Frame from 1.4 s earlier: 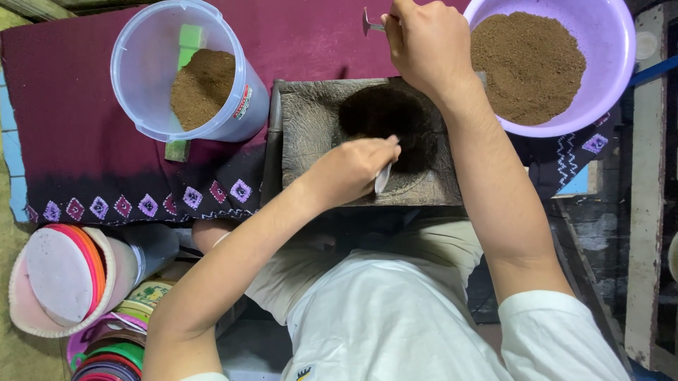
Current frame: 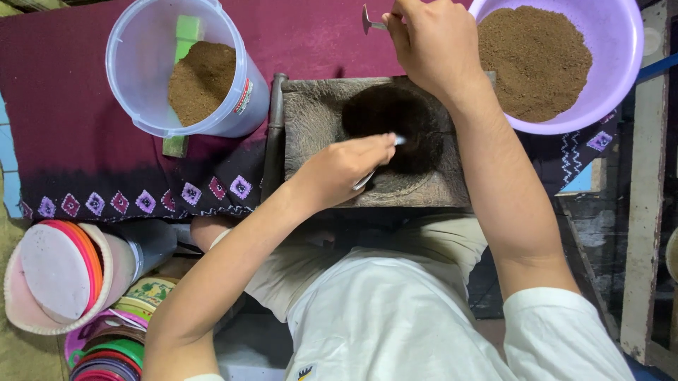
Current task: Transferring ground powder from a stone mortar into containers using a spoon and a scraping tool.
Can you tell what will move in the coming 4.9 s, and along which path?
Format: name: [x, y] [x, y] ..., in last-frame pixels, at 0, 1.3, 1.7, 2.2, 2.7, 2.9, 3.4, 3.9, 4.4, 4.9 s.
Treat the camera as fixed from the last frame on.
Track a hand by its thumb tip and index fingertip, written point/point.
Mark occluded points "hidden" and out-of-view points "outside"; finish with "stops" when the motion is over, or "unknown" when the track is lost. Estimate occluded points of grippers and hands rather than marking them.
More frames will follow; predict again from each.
metal spoon: [377, 165] [359, 153] [366, 149] [357, 155] [370, 148] [370, 167] [368, 168] [368, 170] [371, 182] [373, 184]
left hand: [363, 169]/[391, 152] [338, 163]/[357, 160] [343, 152]/[372, 144] [342, 167]/[359, 158] [365, 156]/[371, 150] [352, 180]/[369, 178] [349, 175]/[367, 174] [352, 180]/[368, 176] [351, 197]/[369, 192] [356, 202]/[372, 193]

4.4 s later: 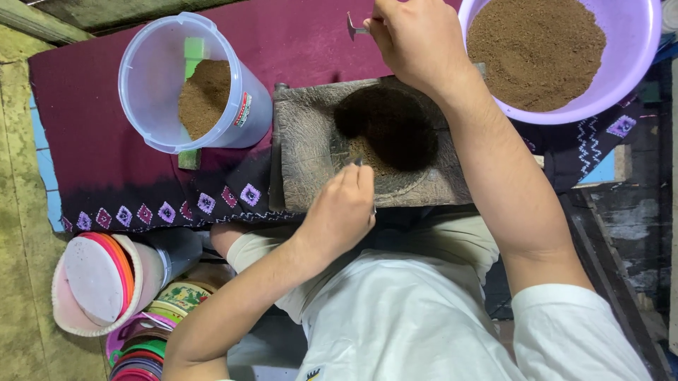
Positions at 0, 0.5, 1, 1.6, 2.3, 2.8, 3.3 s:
metal spoon: [364, 183] [367, 185] [381, 183] [368, 179] [354, 173] [338, 168] [319, 82]
metal scraping tool with flat head: [359, 30] [359, 30] [360, 31] [357, 31] [358, 32] [356, 29] outside
left hand: [347, 199]/[363, 193] [352, 203]/[365, 194] [373, 190]/[384, 184] [359, 190]/[373, 182] [344, 177]/[363, 171] [344, 163]/[345, 165] [328, 83]/[327, 91]
right hand: [373, 22]/[385, 23] [372, 23]/[385, 25] [373, 23]/[385, 25] [372, 24]/[384, 25] [370, 26]/[386, 24] [368, 22]/[383, 22] outside

